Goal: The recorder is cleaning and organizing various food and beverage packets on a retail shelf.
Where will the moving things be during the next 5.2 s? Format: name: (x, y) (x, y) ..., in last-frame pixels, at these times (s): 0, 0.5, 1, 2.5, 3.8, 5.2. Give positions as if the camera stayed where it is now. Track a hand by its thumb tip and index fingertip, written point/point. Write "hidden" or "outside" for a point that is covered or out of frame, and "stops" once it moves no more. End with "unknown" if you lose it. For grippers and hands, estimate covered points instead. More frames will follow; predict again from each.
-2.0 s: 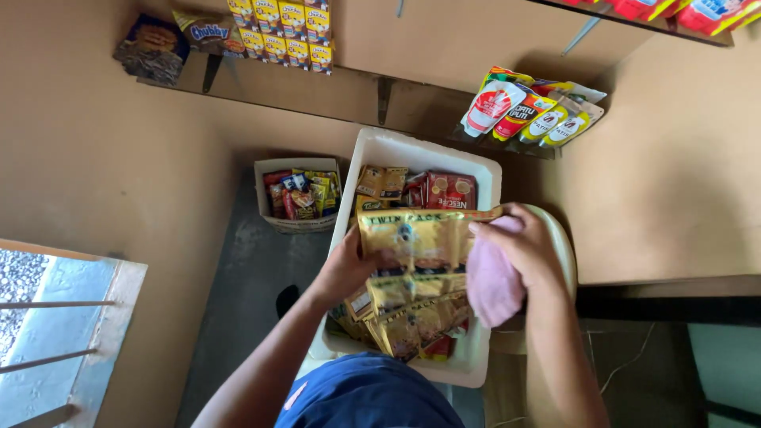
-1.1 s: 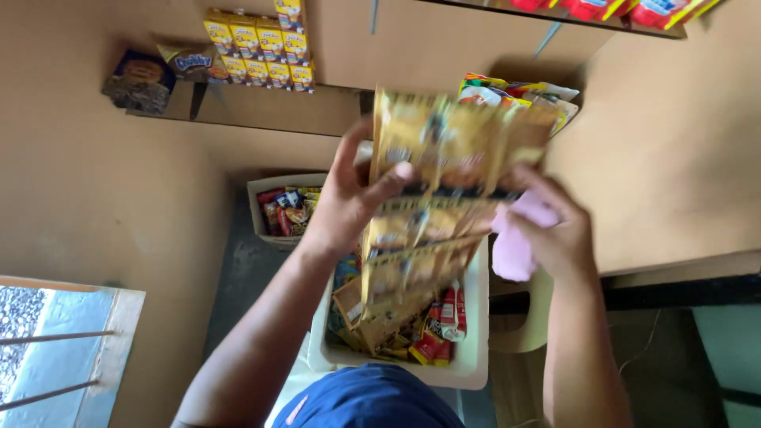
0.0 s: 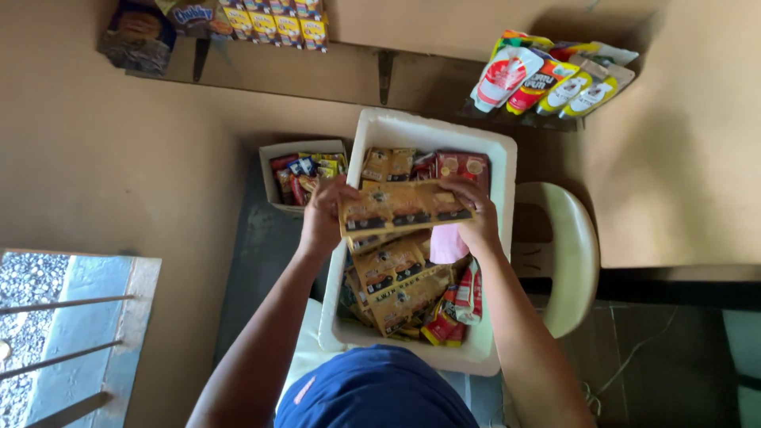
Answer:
gold twin pack coffee sachet strip: (404, 210) (403, 227) (396, 220) (419, 255) (442, 163) (422, 264)
pink cloth: (448, 243) (440, 252) (476, 272) (476, 304) (494, 239) (492, 322)
left hand: (360, 213)/(355, 196) (350, 220)/(359, 214) (368, 215)/(355, 203) (388, 254)/(390, 255) (393, 163)/(394, 164) (400, 298)/(386, 264)
right hand: (447, 209)/(442, 184) (442, 214)/(437, 204) (451, 227)/(453, 201) (460, 265)/(457, 261) (505, 182)/(506, 176) (463, 282)/(457, 271)

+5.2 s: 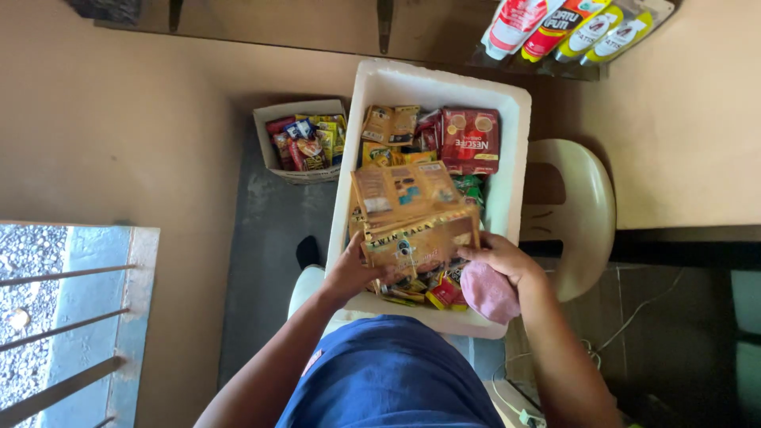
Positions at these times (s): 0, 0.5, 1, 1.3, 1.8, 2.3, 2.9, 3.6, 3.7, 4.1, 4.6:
gold twin pack coffee sachet strip: (416, 232) (430, 207) (413, 213) (418, 213) (405, 247) (408, 243) (439, 221) (468, 204) (482, 186) (445, 239) (425, 261)
pink cloth: (489, 291) (488, 253) (480, 272) (476, 269) (459, 291) (466, 279) (495, 283) (512, 276) (521, 261) (488, 305) (471, 322)
left hand: (392, 267)/(378, 232) (376, 231)/(348, 189) (371, 205)/(357, 187) (380, 200)/(376, 195) (374, 239)/(356, 245) (378, 237)/(372, 243) (396, 221)/(377, 214) (414, 223)/(395, 170) (416, 214)/(388, 155) (392, 273)/(369, 225) (383, 290)/(368, 244)
right hand: (459, 251)/(454, 239) (470, 234)/(482, 189) (459, 231)/(459, 210) (456, 230)/(459, 213) (439, 253)/(447, 242) (449, 242)/(451, 244) (489, 243)/(492, 227) (509, 244)/(513, 206) (520, 236)/(527, 200) (487, 282)/(502, 248) (463, 295)/(472, 268)

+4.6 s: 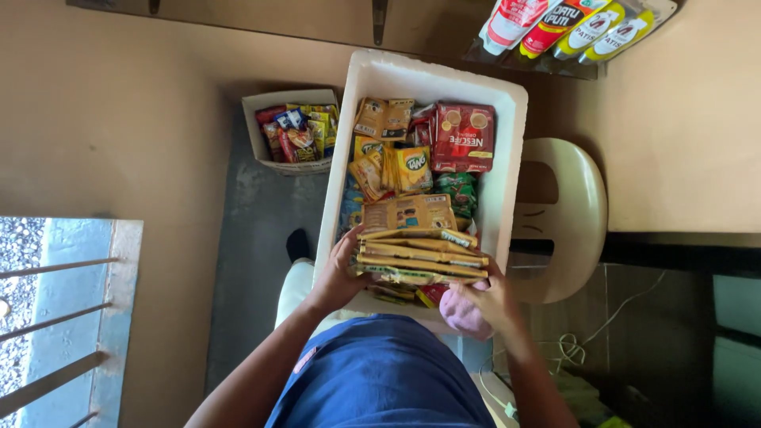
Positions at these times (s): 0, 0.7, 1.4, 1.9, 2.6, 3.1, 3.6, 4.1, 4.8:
gold twin pack coffee sachet strip: (419, 250) (402, 228) (413, 224) (435, 177) hidden hidden hidden hidden hidden
pink cloth: (464, 310) (444, 269) (465, 272) (497, 256) (616, 155) hidden hidden hidden hidden
left hand: (377, 278)/(361, 232) (374, 225)/(363, 223) (375, 219)/(381, 219) (364, 156)/(377, 144) unknown
right hand: (456, 284)/(466, 257) (435, 230)/(438, 224) (464, 227)/(459, 224) (521, 197)/(511, 179) outside unknown

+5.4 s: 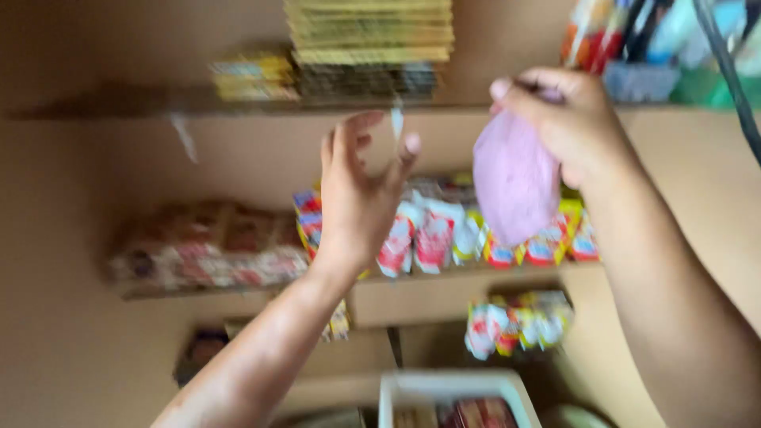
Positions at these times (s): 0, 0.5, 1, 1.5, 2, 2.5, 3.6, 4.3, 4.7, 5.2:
pink cloth: (517, 176) (562, 406) outside outside outside outside outside outside outside outside
left hand: (414, 138)/(369, 109) (493, 387)/(470, 364) outside outside outside outside outside outside outside/(446, 427) outside
right hand: (498, 90)/(498, 93) (535, 341)/(531, 337) outside outside outside (520, 421)/(518, 403) outside outside/(457, 414) outside outside/(496, 426)

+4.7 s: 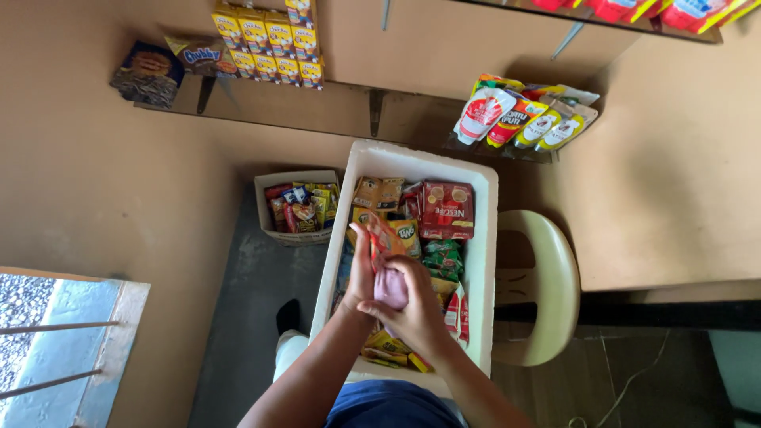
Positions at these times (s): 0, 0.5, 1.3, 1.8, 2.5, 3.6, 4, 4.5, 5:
pink cloth: (391, 287) (459, 306) (438, 283) (444, 204) (447, 156) (410, 244) (421, 268) (421, 240) (413, 264)
red Crispy Fry packet: (383, 246) (418, 263) (388, 231) (406, 146) (423, 100) stops
yellow Tang sachet strip: (404, 237) (404, 237) (404, 237) (404, 237) (404, 237) (398, 233) (391, 241) (393, 221) (382, 225)
left hand: (350, 226)/(391, 224) (391, 255)/(407, 254) (384, 256)/(372, 232) (382, 175)/(379, 163) (401, 134)/(402, 120) (396, 240)/(394, 224) (391, 262)/(381, 252) (399, 232)/(399, 221) (382, 209)/(385, 213)
right hand: (361, 305)/(385, 259) (450, 262)/(438, 240) (427, 254)/(427, 251) (437, 173)/(437, 174) (438, 139)/(445, 132) (411, 236)/(408, 226) (417, 262)/(421, 248) (416, 233)/(433, 200) (410, 257)/(427, 221)

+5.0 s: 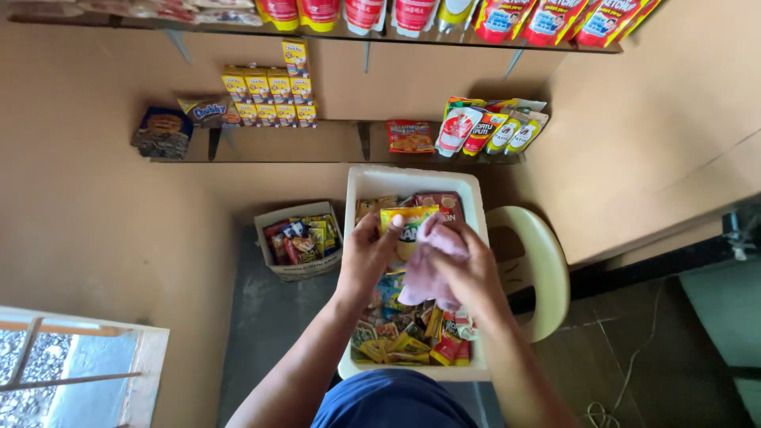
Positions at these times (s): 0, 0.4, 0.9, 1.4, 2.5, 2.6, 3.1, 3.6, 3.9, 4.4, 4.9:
pink cloth: (433, 262) (435, 263) (465, 235) (424, 200) (422, 204) (405, 241) (442, 229) (421, 219) (430, 227) (419, 228) (432, 187)
yellow Tang sachet strip: (407, 231) (404, 232) (421, 203) (415, 226) (386, 212) (395, 192) (401, 224) (381, 215) (376, 201) (413, 186) (416, 238)
left hand: (400, 221)/(401, 225) (368, 242)/(383, 228) (419, 207)/(440, 214) (414, 218)/(430, 198) (384, 196)/(437, 193) (368, 197)/(431, 198) (398, 198)/(422, 193) (391, 207)/(414, 200) (382, 193)/(408, 192) (367, 193)/(410, 199) (419, 224)/(443, 199)
right hand: (430, 256)/(437, 225) (431, 250)/(437, 232) (461, 225)/(460, 201) (435, 209)/(438, 177) (412, 219)/(428, 177) (399, 254)/(400, 215) (428, 223)/(434, 194) (423, 234)/(416, 201) (428, 229)/(430, 202) (419, 236)/(416, 198) (438, 197)/(444, 170)

